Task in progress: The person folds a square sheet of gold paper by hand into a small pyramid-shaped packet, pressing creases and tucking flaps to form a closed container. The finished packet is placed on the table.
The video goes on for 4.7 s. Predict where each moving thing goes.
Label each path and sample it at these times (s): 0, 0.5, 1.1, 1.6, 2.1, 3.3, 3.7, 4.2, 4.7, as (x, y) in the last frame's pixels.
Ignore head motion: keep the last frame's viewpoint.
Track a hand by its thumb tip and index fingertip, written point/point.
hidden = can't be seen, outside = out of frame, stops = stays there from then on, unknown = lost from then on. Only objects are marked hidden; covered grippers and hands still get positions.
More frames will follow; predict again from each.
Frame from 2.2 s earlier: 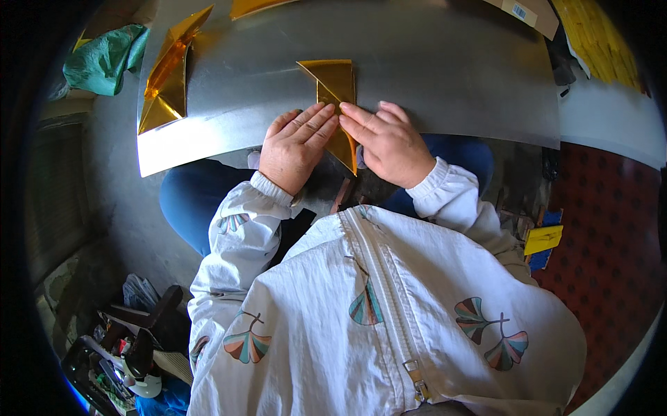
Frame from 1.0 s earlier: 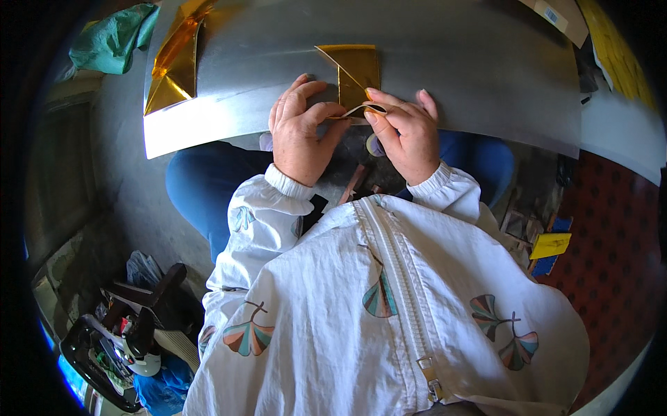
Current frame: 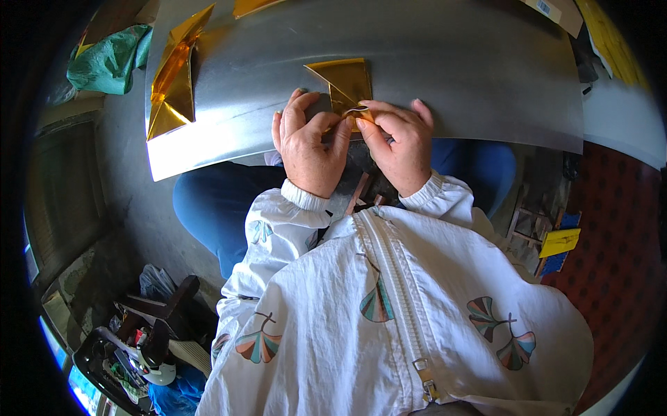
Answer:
small folded gold foil paper: (350, 95) (344, 96) (338, 98) (339, 97) (339, 95) (343, 86) (346, 78) stops
left hand: (345, 122)/(336, 120) (339, 126)/(336, 121) (339, 134)/(335, 128) (341, 132)/(335, 127) (360, 131)/(351, 125) (345, 111)/(338, 111) (343, 98)/(335, 96) (342, 91)/(332, 90) (341, 87)/(331, 91)
right hand: (363, 121)/(366, 115) (371, 114)/(367, 110) (359, 112)/(361, 91) (347, 105)/(354, 86) (350, 105)/(353, 91) (355, 99)/(358, 95) (353, 102)/(361, 95) (351, 131)/(352, 108) (344, 118)/(361, 115)

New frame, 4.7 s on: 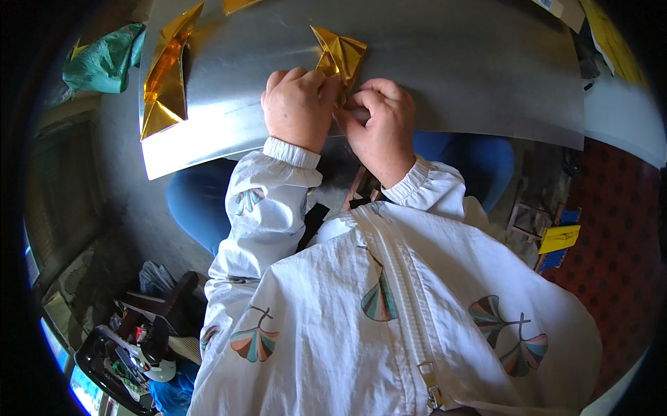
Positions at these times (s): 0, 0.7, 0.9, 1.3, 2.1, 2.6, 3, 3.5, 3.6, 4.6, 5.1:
small folded gold foil paper: (340, 68) (338, 69) (339, 67) (335, 67) (332, 59) (319, 62) (311, 63) (310, 63) (311, 64) (300, 62) (292, 62)
left hand: (334, 81)/(324, 85) (302, 84)/(313, 65) (294, 98)/(302, 65) (297, 102)/(302, 67) (308, 95)/(304, 85) (310, 97)/(306, 91) (314, 96)/(305, 93) (311, 98)/(306, 94) (311, 98)/(306, 94) (338, 118)/(324, 75) (346, 120)/(317, 72)
right hand: (337, 112)/(354, 109) (332, 99)/(347, 99) (343, 99)/(354, 102) (347, 90)/(358, 96) (348, 80)/(357, 79) (345, 75)/(355, 77) (340, 73)/(349, 75) (346, 73)/(354, 74) (346, 73)/(353, 74) (334, 72)/(342, 69) (316, 68)/(311, 53)

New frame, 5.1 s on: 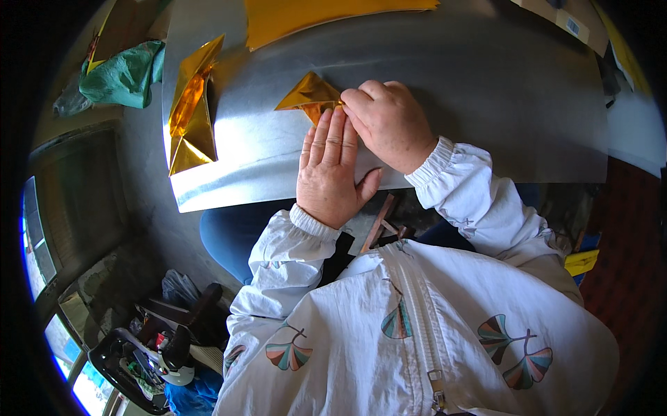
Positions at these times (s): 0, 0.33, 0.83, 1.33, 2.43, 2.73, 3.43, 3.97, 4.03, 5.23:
left hand: (378, 166)/(349, 116) (374, 166)/(352, 117) (349, 148)/(314, 110) (351, 147)/(312, 110) (341, 144)/(304, 109) (344, 144)/(304, 107) (344, 144)/(305, 105) (344, 144)/(301, 104) (339, 146)/(298, 107) (344, 126)/(299, 84)
right hand: (348, 112)/(342, 96) (342, 113)/(328, 92) (342, 112)/(322, 92) (342, 112)/(320, 91) (344, 112)/(318, 81) (347, 113)/(316, 81) (340, 115)/(318, 82) (337, 109)/(317, 84) stops

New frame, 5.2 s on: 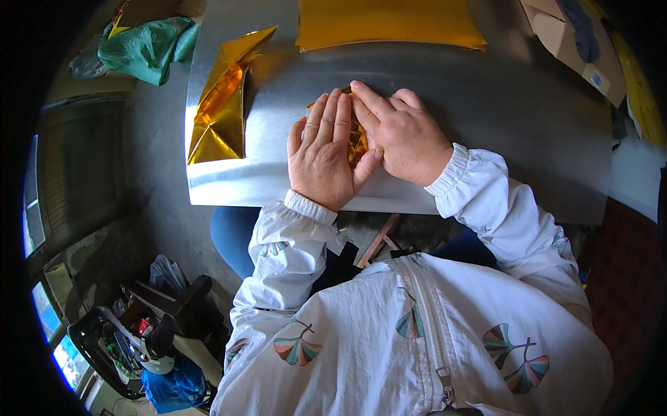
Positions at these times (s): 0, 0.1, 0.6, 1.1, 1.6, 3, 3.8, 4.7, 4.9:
small folded gold foil paper: (354, 127) (352, 125) (348, 115) (353, 121) (353, 125) (352, 121) stops
left hand: (382, 147)/(343, 96) (382, 149)/(337, 96) (381, 193)/(357, 143) (370, 193)/(354, 158) (348, 160)/(340, 160) (337, 158)/(336, 147) (342, 165)/(347, 119) (350, 156)/(331, 109) (346, 156)/(329, 109)
right hand: (370, 133)/(354, 100) (369, 134)/(355, 100) (365, 124)/(351, 94) (368, 124)/(353, 96) (364, 131)/(353, 95) (380, 149)/(383, 120) (385, 152)/(386, 123) (377, 148)/(383, 120) (376, 147)/(382, 121)

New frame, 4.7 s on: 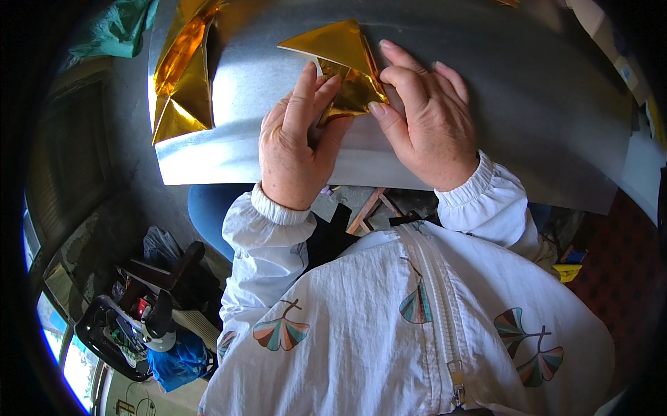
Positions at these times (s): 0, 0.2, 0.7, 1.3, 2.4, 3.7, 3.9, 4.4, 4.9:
left hand: (343, 117)/(317, 60) (339, 116)/(314, 60) (342, 116)/(316, 64) (341, 112)/(340, 79) (389, 163)/(347, 107) (404, 171)/(368, 96) (395, 169)/(361, 95) (397, 168)/(361, 95) (368, 154)/(358, 102)
right hand: (378, 107)/(385, 74) (376, 107)/(385, 75) (379, 105)/(387, 74) (377, 103)/(385, 74) (384, 98)/(385, 72) (391, 127)/(386, 94) (391, 124)/(383, 91) (360, 98)/(343, 53) (357, 101)/(345, 53)

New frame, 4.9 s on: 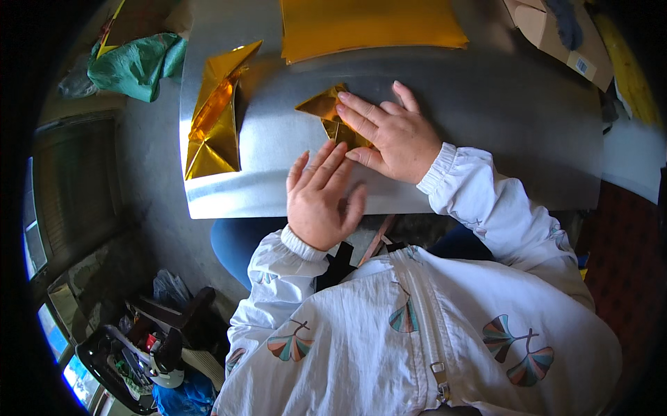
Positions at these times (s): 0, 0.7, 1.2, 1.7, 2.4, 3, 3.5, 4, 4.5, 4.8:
small folded gold foil paper: (340, 119) (347, 124) (334, 123) (338, 119) (368, 196) (390, 191) (381, 191) (390, 172) (389, 173) (393, 178)
left hand: (363, 189)/(352, 149) (392, 155)/(343, 90) (342, 143)/(301, 89) (346, 143)/(322, 94) (284, 166)/(286, 140) (351, 190)/(357, 179) (359, 195)/(358, 190) (383, 190)/(378, 182) stops
right hand: (351, 148)/(339, 111) (354, 150)/(340, 110) (350, 152)/(339, 108) (344, 153)/(338, 107) (378, 206)/(367, 181) (403, 201)/(386, 188) (405, 193)/(390, 185) (412, 174)/(397, 172) (409, 178)/(396, 179) (417, 171)/(407, 173)

